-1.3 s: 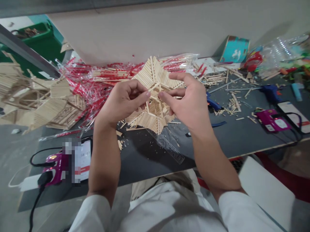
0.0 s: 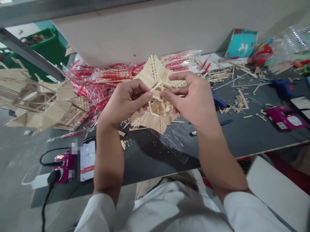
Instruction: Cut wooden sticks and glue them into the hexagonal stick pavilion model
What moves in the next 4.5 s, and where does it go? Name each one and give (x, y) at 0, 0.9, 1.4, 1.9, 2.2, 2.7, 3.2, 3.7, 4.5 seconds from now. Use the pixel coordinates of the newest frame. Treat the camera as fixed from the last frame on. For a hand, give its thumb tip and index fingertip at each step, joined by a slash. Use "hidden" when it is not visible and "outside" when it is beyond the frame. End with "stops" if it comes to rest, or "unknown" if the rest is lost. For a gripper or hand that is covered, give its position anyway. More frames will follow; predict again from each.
hexagonal wooden stick pavilion model: (156, 97) (156, 97) (155, 96) (154, 96) (154, 96) (152, 97) (148, 93) stops
left hand: (153, 95)/(150, 98) (153, 95)/(149, 98) (152, 95)/(149, 97) (151, 95)/(148, 98) (150, 95)/(148, 98) (147, 94)/(145, 96) (137, 87)/(137, 89) (135, 81)/(136, 84) (132, 82)/(134, 81)
right hand: (159, 93)/(166, 78) (160, 93)/(166, 81) (161, 94)/(166, 81) (161, 94)/(165, 82) (159, 93)/(165, 81) (156, 92)/(162, 80) (163, 83)/(172, 70) (179, 89)/(186, 85) (176, 96)/(181, 92)

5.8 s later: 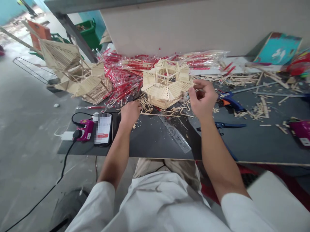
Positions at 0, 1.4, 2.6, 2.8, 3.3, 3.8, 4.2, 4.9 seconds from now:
short wooden stick: hidden (157, 109) (160, 109) (159, 109) (160, 110) (156, 109) (153, 126) (153, 126)
short wooden stick: hidden (159, 110) (161, 110) (161, 110) (161, 111) (161, 115) (164, 108) (173, 66)
left hand: (141, 108)/(141, 110) (160, 112)/(157, 106) (160, 112)/(161, 106) (160, 112)/(161, 106) (161, 112)/(161, 107) (158, 112)/(157, 105) (160, 104)/(157, 95) (173, 73)/(174, 72)
right hand: (190, 89)/(194, 82) (157, 110)/(158, 111) (159, 110)/(161, 112) (159, 110)/(161, 111) (158, 111)/(161, 112) (157, 116)/(161, 118) (166, 116)/(163, 115) (174, 66)/(178, 65)

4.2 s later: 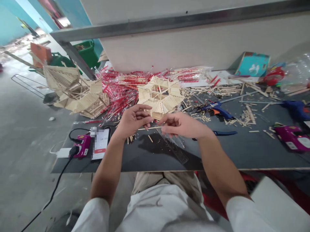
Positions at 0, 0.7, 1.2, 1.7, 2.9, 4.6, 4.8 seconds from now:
short wooden stick: (158, 122) (163, 87) (160, 84) (161, 85) (179, 75) (169, 82) hidden
left hand: (155, 119)/(151, 111) (164, 92)/(164, 91) (162, 93)/(162, 94) (162, 94)/(162, 94) (142, 89)/(139, 90) (145, 93)/(139, 97) (145, 93)/(139, 98)
right hand: (160, 131)/(158, 129) (163, 88)/(167, 87) (162, 86)/(165, 89) (162, 88)/(163, 88) (181, 68)/(184, 70) (171, 86)/(169, 88) (176, 80)/(174, 82)

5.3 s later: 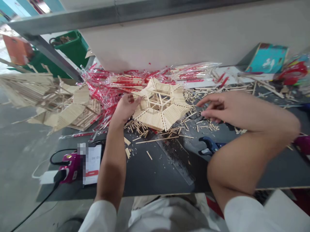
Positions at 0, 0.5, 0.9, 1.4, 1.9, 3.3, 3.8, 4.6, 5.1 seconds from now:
hexagonal wooden stick pavilion model: (159, 104) (160, 105) (163, 104) (168, 105) (174, 107) (171, 107) stops
left hand: (142, 98)/(137, 100) (148, 97)/(144, 97) (148, 97)/(144, 93) (149, 96)/(149, 93) (155, 100)/(151, 95) (153, 103)/(152, 94) stops
right hand: (201, 114)/(198, 112) (183, 86)/(185, 87) (183, 86)/(188, 86) (195, 87)/(197, 86) (185, 91)/(192, 87) (177, 98)/(185, 98) (176, 95)/(189, 94) (176, 95)/(188, 90) (178, 96)/(188, 89)

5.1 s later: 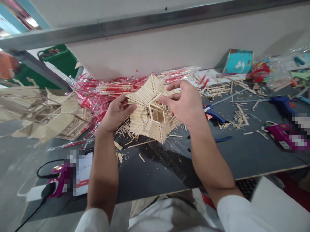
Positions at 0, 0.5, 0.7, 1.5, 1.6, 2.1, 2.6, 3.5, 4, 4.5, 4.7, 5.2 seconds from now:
hexagonal wooden stick pavilion model: (155, 109) (153, 108) (155, 109) (155, 109) (154, 109) (148, 106) (148, 109) stops
left hand: (137, 106)/(137, 99) (137, 111)/(136, 98) (137, 111)/(136, 98) (137, 111)/(136, 99) (137, 110)/(137, 99) (132, 100)/(133, 100) (110, 96)/(111, 91) (155, 146)/(153, 139) (151, 143)/(154, 142) (152, 144)/(154, 143) (153, 145)/(155, 144) (155, 146)/(157, 145)
right hand: (158, 98)/(167, 92) (157, 98)/(165, 88) (158, 98)/(165, 89) (158, 100)/(164, 88) (158, 99)/(164, 88) (158, 97)/(160, 93) (147, 108)/(148, 107) (153, 145)/(156, 141) (152, 148)/(155, 145) (155, 145)/(155, 144) (157, 146)/(156, 145) (159, 146)/(158, 145)

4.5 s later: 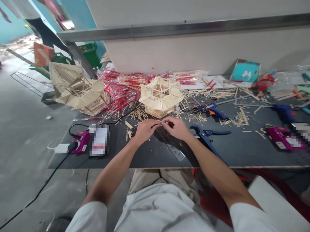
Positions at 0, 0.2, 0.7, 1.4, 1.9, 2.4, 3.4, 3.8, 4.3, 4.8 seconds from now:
blue hot glue gun with orange trigger: (215, 111) (215, 111) (215, 111) (215, 111) (215, 111) (215, 111) (209, 109) (216, 104) (221, 99) (212, 96)
right hand: (162, 124)/(162, 125) (163, 125)/(162, 125) (166, 126)/(165, 126) (165, 126)/(164, 126) (165, 126)/(164, 126) (167, 126)/(165, 125) (207, 116)/(214, 110) (211, 111)/(219, 107) (211, 104)/(219, 103) (204, 102)/(209, 100)

